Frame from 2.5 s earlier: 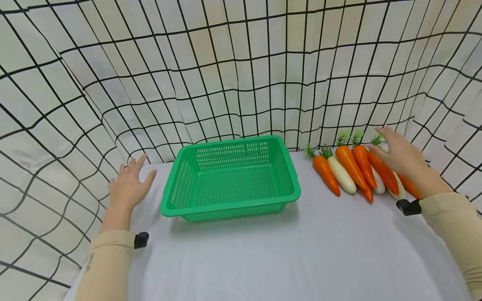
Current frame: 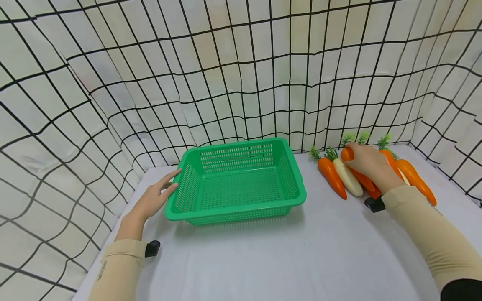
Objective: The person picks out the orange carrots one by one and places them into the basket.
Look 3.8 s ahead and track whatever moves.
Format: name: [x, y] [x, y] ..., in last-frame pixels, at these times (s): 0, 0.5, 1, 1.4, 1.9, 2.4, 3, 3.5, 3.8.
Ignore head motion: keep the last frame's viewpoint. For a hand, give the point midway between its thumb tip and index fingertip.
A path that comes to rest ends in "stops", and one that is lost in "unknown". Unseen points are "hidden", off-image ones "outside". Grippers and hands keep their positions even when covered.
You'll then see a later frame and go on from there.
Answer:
orange carrot with green top: [356, 169] [356, 169] [358, 169] [358, 166] [355, 159] [338, 150] [311, 143] [286, 144] [275, 143]
right hand: [336, 153] [336, 153] [337, 153] [337, 150] [335, 141] [318, 133] [293, 126] [271, 125] [259, 124]

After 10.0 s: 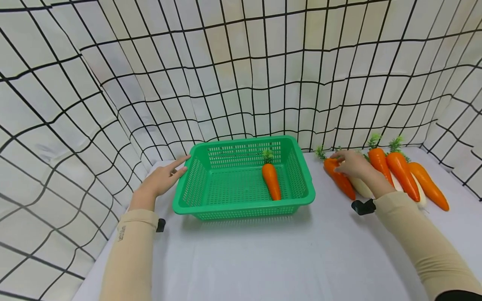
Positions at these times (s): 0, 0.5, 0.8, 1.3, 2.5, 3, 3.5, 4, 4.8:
orange carrot with green top: [339, 177] [334, 177] [330, 178] [336, 169] [324, 146] [301, 141] [279, 143] [274, 151] [275, 163]
right hand: [322, 164] [318, 166] [315, 168] [321, 158] [312, 130] [288, 125] [266, 128] [260, 137] [260, 151]

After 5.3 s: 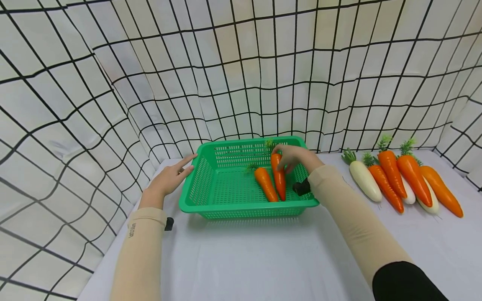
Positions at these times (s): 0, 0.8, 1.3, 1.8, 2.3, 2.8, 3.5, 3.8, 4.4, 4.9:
orange carrot with green top: [392, 172] [392, 172] [392, 172] [392, 172] [392, 172] [392, 172] [392, 174] [393, 174] [391, 173] [387, 163]
right hand: [265, 162] [267, 170] [273, 154] [295, 145] [340, 146] [376, 153] [377, 160] [376, 161] [376, 159] [380, 147]

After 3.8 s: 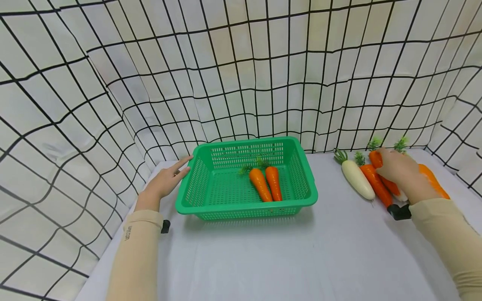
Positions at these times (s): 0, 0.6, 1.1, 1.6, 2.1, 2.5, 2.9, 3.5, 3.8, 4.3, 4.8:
orange carrot with green top: [383, 171] [382, 171] [379, 161] [365, 153] [343, 144] [321, 141] [305, 137] [279, 134] [266, 138] [251, 150] [245, 168]
right hand: [369, 160] [369, 158] [373, 146] [361, 143] [337, 135] [317, 129] [300, 123] [273, 123] [260, 127] [243, 139] [233, 157]

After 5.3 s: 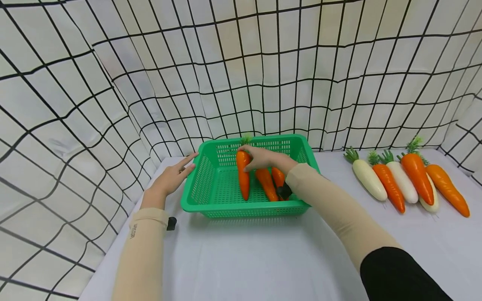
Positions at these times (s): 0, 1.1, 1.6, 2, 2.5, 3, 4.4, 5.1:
orange carrot with green top: [243, 174] [245, 183] stops
right hand: [231, 160] [236, 171] [240, 165] [247, 155] [268, 151] [310, 151] [410, 157] unknown

